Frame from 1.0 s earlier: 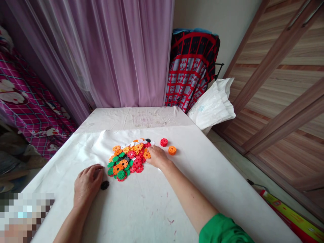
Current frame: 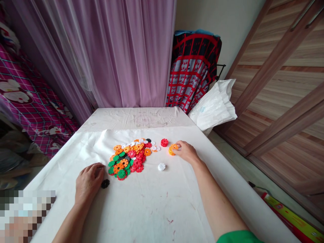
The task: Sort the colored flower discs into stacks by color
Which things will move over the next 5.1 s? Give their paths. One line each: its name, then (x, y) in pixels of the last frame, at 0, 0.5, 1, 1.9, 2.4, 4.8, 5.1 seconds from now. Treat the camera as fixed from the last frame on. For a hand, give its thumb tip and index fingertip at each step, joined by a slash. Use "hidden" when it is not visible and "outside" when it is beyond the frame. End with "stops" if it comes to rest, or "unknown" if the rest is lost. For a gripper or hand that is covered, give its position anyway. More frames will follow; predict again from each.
right hand: (174, 150)/(175, 146) (171, 149)/(170, 145) (161, 156)/(155, 157) (154, 155)/(155, 151) (171, 146)/(171, 141) (176, 133)/(178, 128) (178, 148)/(176, 147)

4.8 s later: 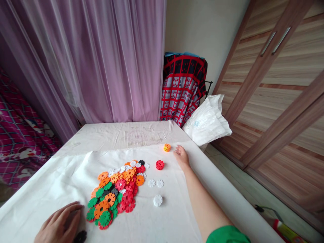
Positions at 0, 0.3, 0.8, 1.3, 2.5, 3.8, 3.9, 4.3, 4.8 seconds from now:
white flower disc: (160, 184) (160, 184) (160, 184) (160, 184) (160, 184) (162, 182) (165, 183) (163, 197) (160, 198)
left hand: (76, 214)/(81, 209) (78, 212)/(83, 206) (77, 213)/(84, 207) (77, 207)/(81, 197) (79, 194)/(81, 186) (80, 193)/(83, 186) stops
right hand: (173, 151)/(175, 145) (177, 171)/(174, 169) (175, 188)/(171, 187) (163, 197)/(158, 193) (162, 165)/(163, 161) (163, 187)/(163, 183) (164, 188)/(163, 185) (163, 203)/(161, 196) (155, 185)/(155, 181)

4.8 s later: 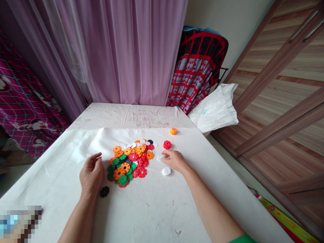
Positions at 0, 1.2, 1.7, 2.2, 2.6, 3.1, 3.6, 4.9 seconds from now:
white flower disc: (160, 159) (167, 170) hidden hidden hidden hidden hidden hidden
left hand: (100, 160)/(101, 155) (100, 160)/(101, 155) (100, 160)/(101, 155) (100, 160)/(101, 155) (99, 159)/(101, 154) (99, 159)/(101, 155) (98, 161)/(100, 155) (88, 161)/(88, 155)
right hand: (162, 160)/(161, 157) (176, 173)/(171, 172) (169, 177)/(161, 170) (164, 175)/(159, 172) (169, 175)/(162, 169) (164, 174)/(159, 168) (129, 183)/(130, 177) (156, 158)/(156, 160)

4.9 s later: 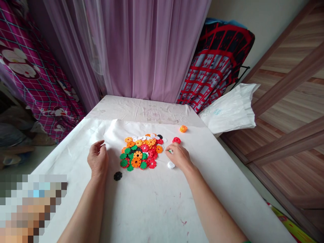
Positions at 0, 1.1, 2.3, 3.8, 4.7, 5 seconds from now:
stack of red flower discs: (176, 140) (176, 140) (176, 140) (177, 140) (177, 129) (176, 128)
right hand: (166, 152)/(165, 154) (147, 163)/(145, 160) (171, 151)/(170, 152) (175, 145)/(182, 135) (174, 132)/(181, 129) (177, 138)/(175, 136)

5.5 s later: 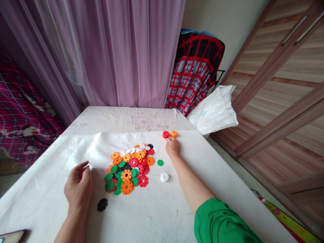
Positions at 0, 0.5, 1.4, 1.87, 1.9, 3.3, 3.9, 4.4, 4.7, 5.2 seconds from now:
red flower disc: hidden hidden hidden (145, 168) (149, 166) hidden (165, 158) stops
orange flower disc: (150, 161) (150, 161) (150, 161) (150, 161) (150, 161) (150, 161) (156, 157) (173, 156) (172, 156) (175, 157)
left hand: (87, 168)/(87, 163) (89, 170)/(92, 163) (104, 170)/(105, 164) (103, 168)/(102, 164) stops
right hand: (169, 142)/(165, 140) (173, 157)/(167, 156) (139, 175)/(137, 169) (146, 170)/(145, 161) (148, 169)/(148, 160) (151, 165)/(149, 159) (156, 161)/(158, 156) (173, 159)/(173, 156) (172, 159)/(171, 154) (174, 159)/(174, 157)

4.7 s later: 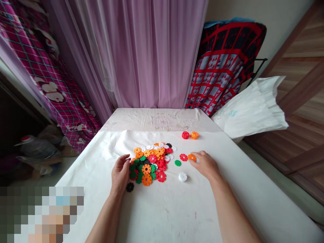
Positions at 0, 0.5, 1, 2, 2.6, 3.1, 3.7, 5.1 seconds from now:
orange flower disc: hidden hidden hidden hidden hidden hidden (169, 150) (189, 151)
right hand: (191, 160)/(190, 155) (194, 160)/(194, 159) (190, 160)/(186, 156) (179, 162)/(177, 162) (195, 161)/(192, 157) (168, 155)/(165, 151) (169, 154)/(167, 147) (186, 156)/(183, 153)

